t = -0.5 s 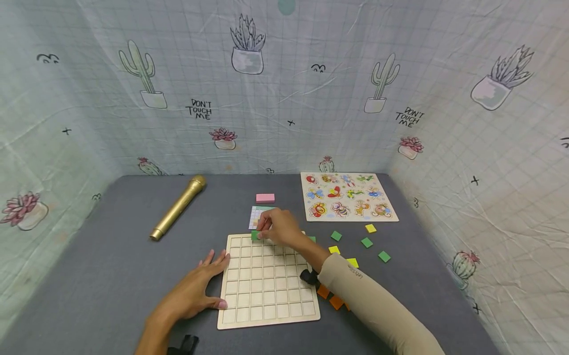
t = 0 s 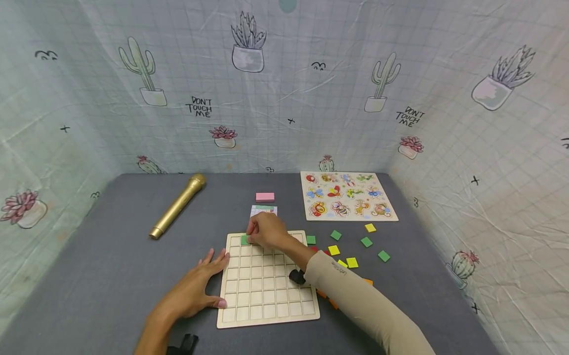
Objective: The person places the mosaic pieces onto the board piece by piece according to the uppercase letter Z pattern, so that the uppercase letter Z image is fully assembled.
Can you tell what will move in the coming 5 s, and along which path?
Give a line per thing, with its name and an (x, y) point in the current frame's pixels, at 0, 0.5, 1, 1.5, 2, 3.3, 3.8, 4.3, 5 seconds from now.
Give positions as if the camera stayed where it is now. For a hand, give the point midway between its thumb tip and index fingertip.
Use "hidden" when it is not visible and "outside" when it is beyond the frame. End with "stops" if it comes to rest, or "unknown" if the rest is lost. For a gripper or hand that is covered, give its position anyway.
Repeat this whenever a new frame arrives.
green square tile: (311, 240) (311, 240) (311, 240) (310, 239) (310, 239) (257, 238) stops
right hand: (246, 240) (256, 235) (297, 232) (308, 240) (309, 239) (257, 239) (261, 239) (297, 233) (331, 234)

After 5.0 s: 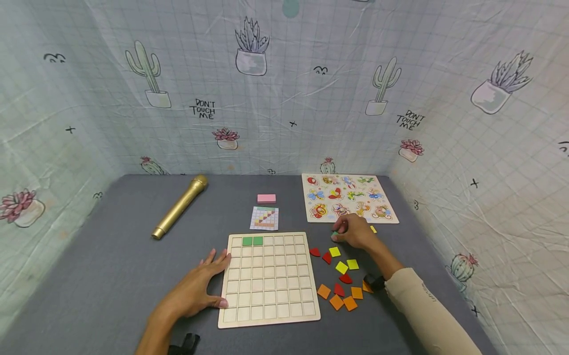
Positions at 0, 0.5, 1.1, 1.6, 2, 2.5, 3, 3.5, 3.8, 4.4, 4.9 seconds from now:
green square tile: (335, 235) (318, 234) (273, 235) (267, 240) stops
green square tile: (367, 244) (367, 244) (367, 244) (367, 244) (367, 244) (367, 244) (367, 244) (367, 244) (367, 243) (349, 243) (312, 237)
right hand: (331, 235) (316, 234) (274, 234) (268, 239) (273, 240) (304, 241) (342, 245) (361, 247) (363, 245) (349, 245) (312, 236)

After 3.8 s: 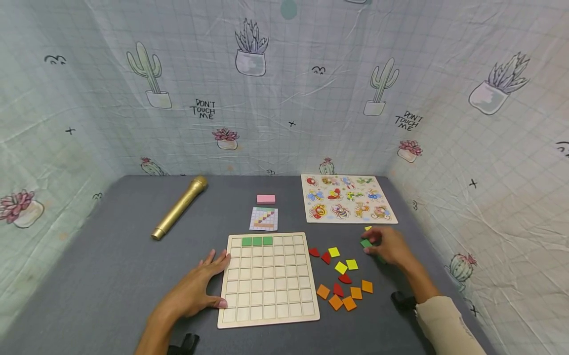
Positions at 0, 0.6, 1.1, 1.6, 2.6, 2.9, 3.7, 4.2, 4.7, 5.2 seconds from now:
green square tile: (366, 244) (348, 243) (311, 237) (283, 238) (278, 240) stops
green square tile: (383, 258) (383, 258) (383, 258) (383, 258) (383, 258) (383, 258) (382, 257) (381, 257) (356, 251) (310, 239)
right hand: (362, 245) (348, 245) (311, 237) (282, 237) (280, 239) (301, 238) (370, 250) (378, 258) (353, 250) (310, 239)

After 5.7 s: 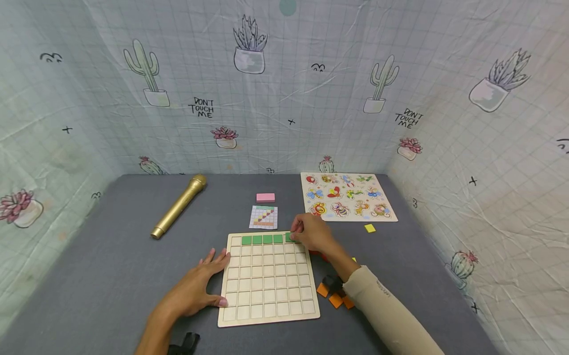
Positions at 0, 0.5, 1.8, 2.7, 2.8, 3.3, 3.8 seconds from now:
red quarter-circle tile: (314, 252) hidden (305, 241) (294, 238) (292, 239) (289, 245) (287, 247)
right hand: (289, 236) (290, 238) (304, 242) (289, 239) (289, 239) (289, 244) (287, 246)

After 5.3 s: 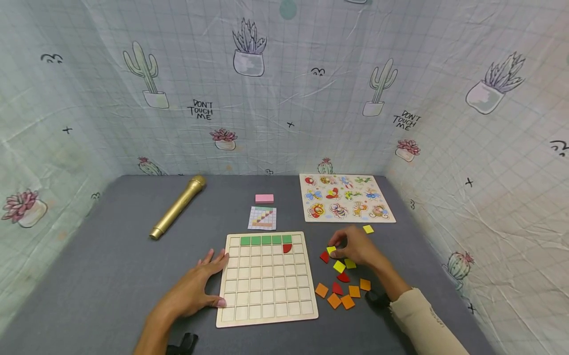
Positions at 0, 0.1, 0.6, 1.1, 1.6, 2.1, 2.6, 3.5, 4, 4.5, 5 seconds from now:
yellow square tile: (332, 250) (331, 251) (324, 244) (300, 240) (281, 245) (276, 248) stops
red quarter-circle tile: (325, 257) (325, 257) (325, 257) (325, 257) hidden hidden hidden (320, 256) (283, 256) (277, 259) (277, 259)
right hand: (330, 252) (330, 253) (322, 243) (301, 240) (282, 245) (276, 249) (299, 244) (311, 252) (284, 254) (277, 258) (290, 249)

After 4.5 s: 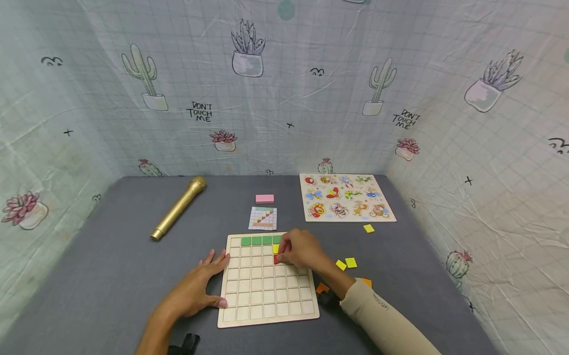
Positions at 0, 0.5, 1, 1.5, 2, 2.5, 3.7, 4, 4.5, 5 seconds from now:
yellow square tile: (369, 229) (369, 229) (368, 228) (367, 228) (364, 230) (345, 235) (270, 257) stops
right hand: (277, 258) (290, 249) (332, 228) (364, 225) (363, 229) (345, 234) (270, 256) (266, 260) (268, 258) (296, 247)

